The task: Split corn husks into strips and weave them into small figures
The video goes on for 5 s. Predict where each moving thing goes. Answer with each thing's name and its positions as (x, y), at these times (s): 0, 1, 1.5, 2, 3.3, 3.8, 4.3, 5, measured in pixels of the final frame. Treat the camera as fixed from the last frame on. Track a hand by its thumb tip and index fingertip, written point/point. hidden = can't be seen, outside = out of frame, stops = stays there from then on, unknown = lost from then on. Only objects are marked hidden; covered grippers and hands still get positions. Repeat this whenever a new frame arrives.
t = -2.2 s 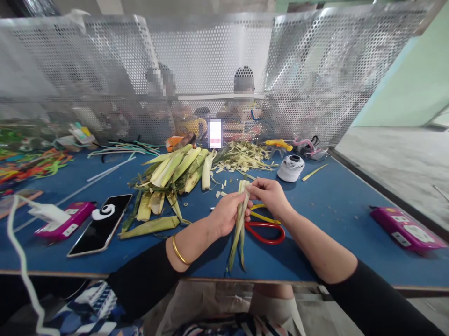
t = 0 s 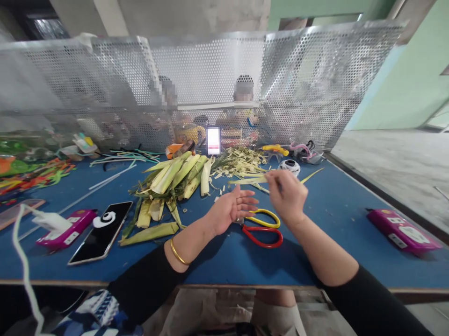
bunch of pale green corn husk strips: (258, 180) (222, 207) (222, 214) (223, 214) (220, 217) (221, 217) (223, 220) (215, 212)
spool of white thread: (289, 170) (289, 170) (289, 170) (289, 170) (293, 170) (277, 172) (259, 171) (263, 171)
left hand: (238, 184)/(251, 195) (223, 185)/(225, 184) (244, 197)/(241, 206) (248, 195)/(244, 207) (233, 189)/(230, 195) (232, 193)/(232, 198) (237, 195)/(237, 198) (228, 186)/(225, 191)
right hand: (269, 177)/(266, 181) (221, 244)/(226, 243) (239, 191)/(242, 194) (242, 190)/(246, 196) (269, 170)/(271, 175) (264, 185)/(259, 189) (230, 218)/(227, 220) (263, 166)/(272, 157)

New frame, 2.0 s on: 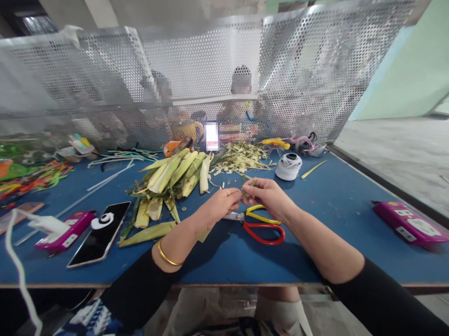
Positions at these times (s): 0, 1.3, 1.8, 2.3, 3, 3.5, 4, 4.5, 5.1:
bunch of pale green corn husk strips: (222, 212) (219, 215) (221, 215) (223, 218) (214, 210) (213, 208) stops
scissors with red and yellow handles: (257, 223) (257, 223) (257, 223) (257, 223) (257, 223) (257, 223) (254, 225) (294, 223) (271, 207)
spool of white thread: (288, 167) (294, 164) (278, 167) (258, 166) (264, 166) (285, 170) stops
left hand: (248, 191)/(243, 205) (232, 186)/(229, 193) (231, 189)/(232, 195) (236, 191)/(236, 195) (227, 183)/(224, 188) (226, 183)/(223, 189) (224, 180)/(222, 187) (226, 182)/(222, 188) (226, 184)/(225, 189)
right hand: (241, 187)/(246, 193) (269, 164)/(271, 170) (264, 181)/(259, 185) (229, 217)/(226, 218) (262, 161)/(272, 151) (277, 164)/(287, 156) (271, 232)/(250, 210) (284, 217)/(280, 216) (256, 202)/(261, 203)

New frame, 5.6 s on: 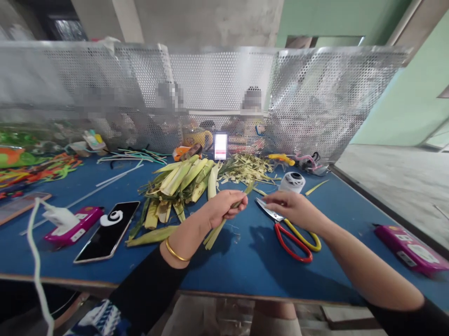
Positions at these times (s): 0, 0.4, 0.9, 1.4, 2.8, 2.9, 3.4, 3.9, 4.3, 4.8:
bunch of pale green corn husk strips: (226, 217) (234, 221) (240, 225) (239, 222) (233, 220) (233, 220) (229, 223) (238, 226) (231, 210) (229, 209)
length of thin white thread: hidden hidden hidden hidden (261, 195) (262, 194) (265, 197) (264, 208) (255, 197) hidden
left hand: (246, 197)/(244, 205) (259, 203)/(254, 216) (268, 207)/(261, 214) (266, 201)/(261, 209) (256, 199)/(255, 205) (255, 200)/(255, 205) (256, 210)/(255, 215) (264, 227)/(263, 234) (248, 195)/(251, 201) (244, 202)/(246, 205)
right hand: (265, 206)/(260, 204) (256, 200)/(252, 200) (258, 199)/(258, 202) (260, 193)/(258, 196) (268, 188)/(271, 191) (269, 186)/(273, 189) (272, 187)/(275, 193) (269, 189)/(270, 194) (266, 206)/(263, 211) (256, 215)/(255, 223)

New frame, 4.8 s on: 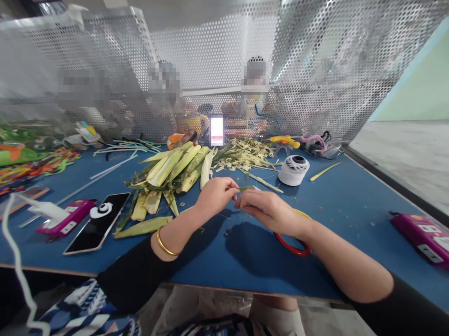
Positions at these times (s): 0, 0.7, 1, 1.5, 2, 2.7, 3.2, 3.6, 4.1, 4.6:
bunch of pale green corn husk strips: (219, 199) (220, 191) (217, 191) (216, 190) (217, 193) (213, 185) (219, 193) (220, 187) (229, 201) (213, 194)
length of thin white thread: hidden hidden hidden hidden hidden (239, 187) (244, 190) (248, 193) (253, 198) hidden
left hand: (235, 191)/(237, 195) (244, 183)/(243, 187) (239, 181)/(241, 182) (241, 184)/(243, 186) (243, 194)/(244, 199) (233, 176)/(238, 176) (243, 197)/(241, 202) (238, 176)/(241, 180) (248, 207)/(250, 212) (237, 189)/(238, 192)
right hand: (245, 207)/(244, 215) (254, 184)/(257, 185) (245, 194)/(246, 202) (247, 195)/(247, 204) (253, 189)/(256, 198) (245, 201)/(246, 207) (250, 192)/(251, 199) (253, 183)/(256, 187) (257, 184)/(260, 188) (241, 201)/(243, 207)

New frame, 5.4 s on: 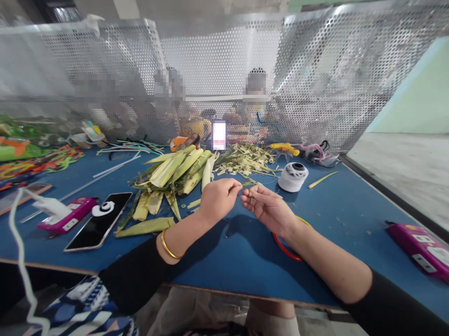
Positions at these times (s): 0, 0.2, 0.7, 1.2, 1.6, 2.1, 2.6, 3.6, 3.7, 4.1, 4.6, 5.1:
bunch of pale green corn husk strips: (217, 195) (217, 197) (223, 210) (230, 212) (231, 213) (227, 208) (227, 209) (229, 227) (229, 227) (230, 235) (227, 240) (227, 236)
left hand: (238, 187)/(241, 190) (238, 190)/(242, 191) (243, 203)/(249, 207) (251, 202)/(252, 203) (249, 200)/(249, 195) (251, 199)/(247, 191) (247, 203)/(246, 197) (251, 208)/(253, 208) (251, 209)/(252, 209) (253, 213)/(250, 216) (236, 199)/(238, 200) (245, 207)/(246, 203)
right hand: (249, 192)/(252, 195) (245, 195)/(245, 199) (252, 192)/(249, 195) (253, 187)/(257, 194) (252, 198)/(245, 200) (255, 195)/(250, 197) (257, 196)/(252, 198) (250, 200)/(252, 204) (251, 197)/(252, 202) (249, 195)/(251, 200) (241, 203)/(245, 206) (243, 199)/(245, 204)

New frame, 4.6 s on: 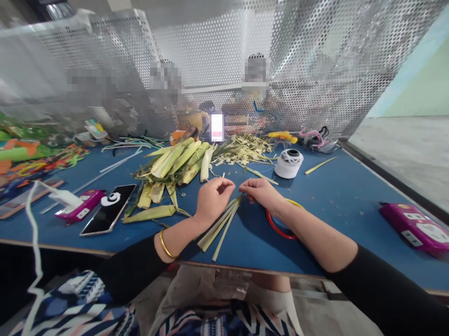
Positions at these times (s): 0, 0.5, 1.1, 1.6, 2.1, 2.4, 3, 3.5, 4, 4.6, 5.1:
bunch of pale green corn husk strips: (224, 223) (224, 220) (231, 226) (229, 230) stops
left hand: (231, 186)/(233, 187) (241, 193)/(242, 190) (239, 191)/(240, 193) (240, 190)/(239, 192) (240, 191)/(240, 193) (242, 193)/(242, 196) (243, 196)/(246, 201) (245, 197)/(246, 202) (244, 193)/(245, 198) stops
right hand: (236, 190)/(240, 193) (238, 186)/(240, 190) (244, 189)/(241, 188) (244, 194)/(240, 186) (248, 197)/(241, 185) (256, 195)/(254, 200) (242, 186)/(247, 191) (243, 183)/(242, 187) (245, 194)/(250, 195) stops

